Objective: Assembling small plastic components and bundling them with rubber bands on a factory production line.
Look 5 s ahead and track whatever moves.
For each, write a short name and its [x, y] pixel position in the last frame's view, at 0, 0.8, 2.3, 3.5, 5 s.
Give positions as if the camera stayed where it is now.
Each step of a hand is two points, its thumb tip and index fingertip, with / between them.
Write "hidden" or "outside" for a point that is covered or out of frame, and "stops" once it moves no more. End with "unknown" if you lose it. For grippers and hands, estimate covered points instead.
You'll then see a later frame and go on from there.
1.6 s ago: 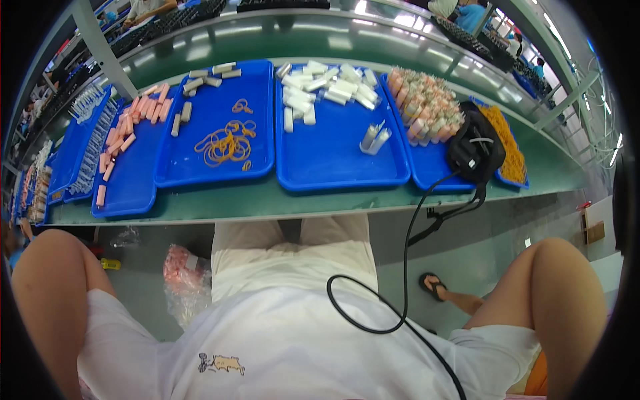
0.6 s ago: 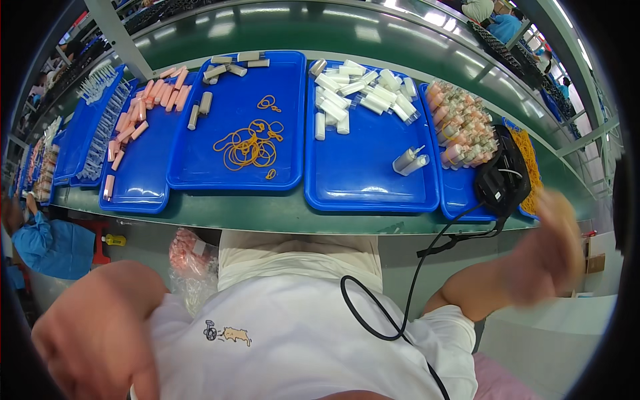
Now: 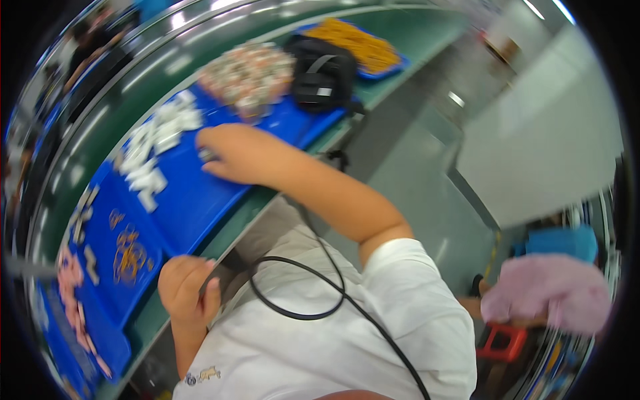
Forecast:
three-prong plastic holder with white and grey tubes: [207, 154] hidden [233, 154] [242, 176] [240, 174]
left hand: [214, 277]/[209, 267] [214, 250]/[203, 230] [218, 262]/[216, 259] [198, 260]/[185, 248] [182, 304]/[174, 300]
right hand: [213, 170]/[208, 148] [197, 157]/[194, 141] [231, 166]/[225, 145] [309, 125]/[305, 112] [235, 176]/[238, 164]

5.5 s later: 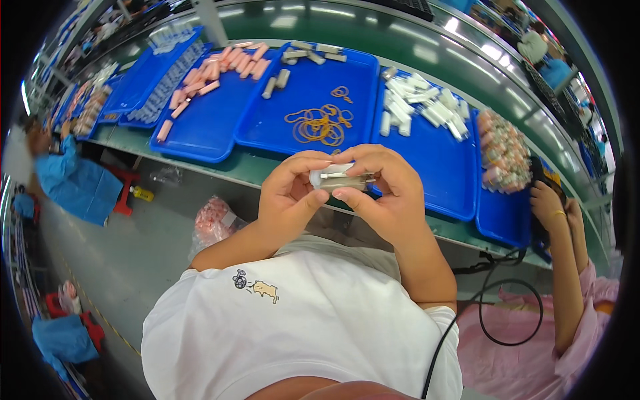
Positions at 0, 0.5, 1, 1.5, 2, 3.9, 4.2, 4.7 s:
three-prong plastic holder with white and grey tubes: [338, 179] [256, 171] [243, 180] [284, 178] [338, 200] [350, 215] [351, 214] [357, 215]
pink plastic tube: hidden hidden [259, 69] [344, 124] [390, 195] [383, 226] [382, 221] [367, 220]
left hand: [324, 202]/[325, 161] [233, 190]/[240, 160] [219, 198]/[229, 169] [261, 197]/[264, 159] [319, 216]/[325, 177] [333, 247]/[344, 213] [336, 243]/[346, 209] [343, 242]/[354, 206]
right hand: [339, 195]/[351, 174] [287, 65]/[272, 60] [273, 70]/[259, 72] [350, 125]/[343, 109] [401, 198]/[402, 183] [387, 239]/[397, 216] [383, 238]/[394, 217] [370, 237]/[379, 215]

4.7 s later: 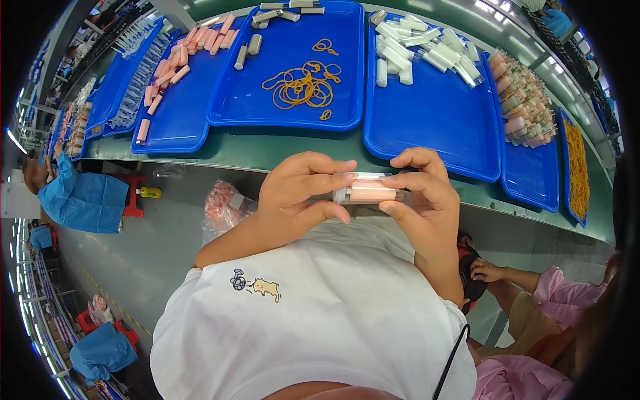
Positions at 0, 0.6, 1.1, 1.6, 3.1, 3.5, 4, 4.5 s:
three-prong plastic holder with white and grey tubes: [360, 188] [360, 193] [359, 194] [358, 192] [270, 152] [265, 158] [267, 154] [287, 133]
pink plastic tube: [373, 192] [376, 194] [371, 196] [366, 195] [268, 155] [261, 159] [262, 156] [282, 129]
yellow rubber band: hidden hidden hidden hidden hidden hidden [307, 69] [333, 198]
left hand: [348, 221]/[354, 178] [325, 208]/[338, 182] [338, 201]/[338, 182] [332, 198]/[338, 170] [243, 166]/[249, 140] [236, 168]/[241, 145] [235, 165]/[242, 142] [251, 147]/[258, 128]
right hand: [379, 211]/[388, 185] [383, 211]/[390, 184] [380, 213]/[385, 187] [374, 212]/[380, 187] [326, 77]/[320, 67] [320, 75]/[320, 70] [313, 66]/[318, 64] [331, 71]/[320, 72]

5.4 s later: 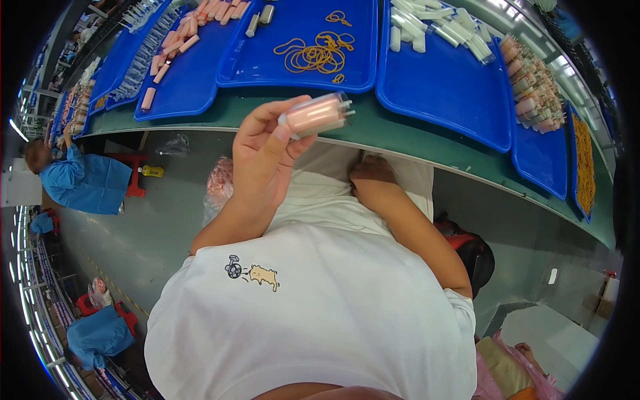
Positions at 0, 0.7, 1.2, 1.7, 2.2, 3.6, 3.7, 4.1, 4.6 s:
three-prong plastic holder with white and grey tubes: [315, 116] [311, 117] [306, 134] [341, 146] [348, 150] [348, 168] [350, 169] [305, 126] [343, 156]
pink plastic tube: [314, 117] [311, 119] [299, 139] [343, 152] [350, 155] [344, 169] [349, 173] [297, 129] [342, 165]
yellow rubber band: hidden hidden hidden [409, 155] [413, 156] [386, 167] [380, 170] [333, 144] [345, 156]
left hand: [279, 127]/[286, 103] [283, 127]/[286, 101] [271, 147]/[277, 114] [317, 170]/[321, 128] [325, 175]/[330, 132] [321, 167]/[342, 143] [329, 171]/[344, 147] [276, 143]/[299, 111] [324, 172]/[322, 141]
right hand: [358, 186]/[360, 179] [351, 215]/[353, 214] [375, 207]/[365, 187] [362, 164]/[362, 139] [367, 166]/[369, 145] [351, 201]/[359, 153] [355, 205]/[359, 158] [369, 179]/[378, 159] [384, 180]/[412, 97]

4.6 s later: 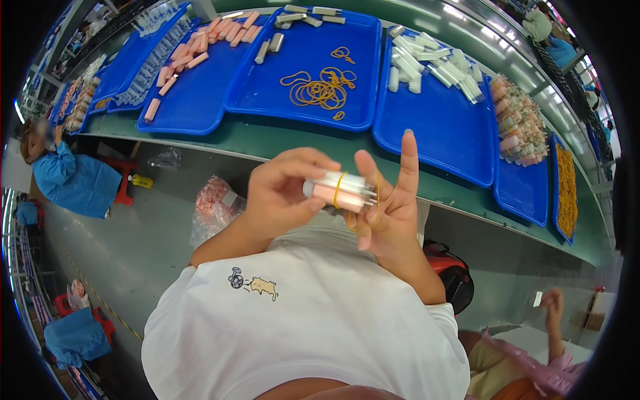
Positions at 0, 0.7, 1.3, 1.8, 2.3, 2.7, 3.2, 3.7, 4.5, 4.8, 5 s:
three-prong plastic holder with white and grey tubes: [339, 190] [337, 248] [503, 171] hidden hidden hidden hidden hidden hidden hidden hidden
pink plastic tube: [337, 198] [334, 259] [500, 176] hidden hidden hidden hidden hidden hidden hidden hidden
yellow rubber band: [339, 189] [341, 252] [505, 168] hidden hidden hidden hidden hidden hidden hidden hidden
three-prong plastic holder: hidden hidden hidden hidden hidden hidden hidden [148, 4] [287, 132] [284, 134] [285, 141]
left hand: [320, 203]/[321, 175] [319, 251]/[325, 239] [346, 211]/[355, 179] [268, 154]/[271, 145] [129, 66]/[118, 62] [170, 14]/[154, 13] [154, 18]/[150, 16] [139, 4]/[138, 4] [298, 146]/[285, 100] [294, 152]/[267, 105] [289, 156]/[277, 122]
right hand: [374, 213]/[404, 137] [376, 232]/[366, 202] [499, 187]/[519, 175] [529, 157]/[535, 149] [532, 164]/[541, 149] [541, 175]/[551, 171] [542, 161]/[551, 152] [518, 156]/[520, 140] [437, 116]/[433, 89] [414, 97]/[404, 73] [405, 97]/[393, 69]

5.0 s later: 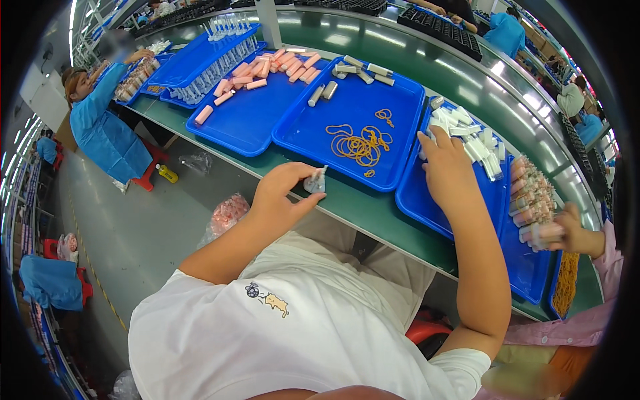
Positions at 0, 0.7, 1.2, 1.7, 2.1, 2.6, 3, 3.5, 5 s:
three-prong plastic holder: [316, 182] [332, 185] [350, 182] [358, 202] [360, 205] [360, 206] [363, 211] [370, 217] [370, 220]
white plastic tube: hidden hidden [425, 187] [409, 220] [410, 229] [407, 235] [404, 237] [404, 240] [380, 232]
left hand: [316, 196]/[314, 164] [312, 196]/[319, 167] [320, 180]/[334, 164] [343, 205]/[347, 183] [345, 211]/[350, 186] [349, 210]/[353, 190] [351, 212]/[353, 195] [357, 209]/[359, 199] [355, 227]/[367, 199]
right hand: [431, 165]/[426, 137] [458, 168]/[451, 154] [431, 198]/[438, 181] [418, 228]/[425, 213] [418, 237]/[426, 223] [412, 247]/[421, 232] [406, 250]/[416, 237] [402, 255]/[416, 235] [381, 250]/[394, 224]

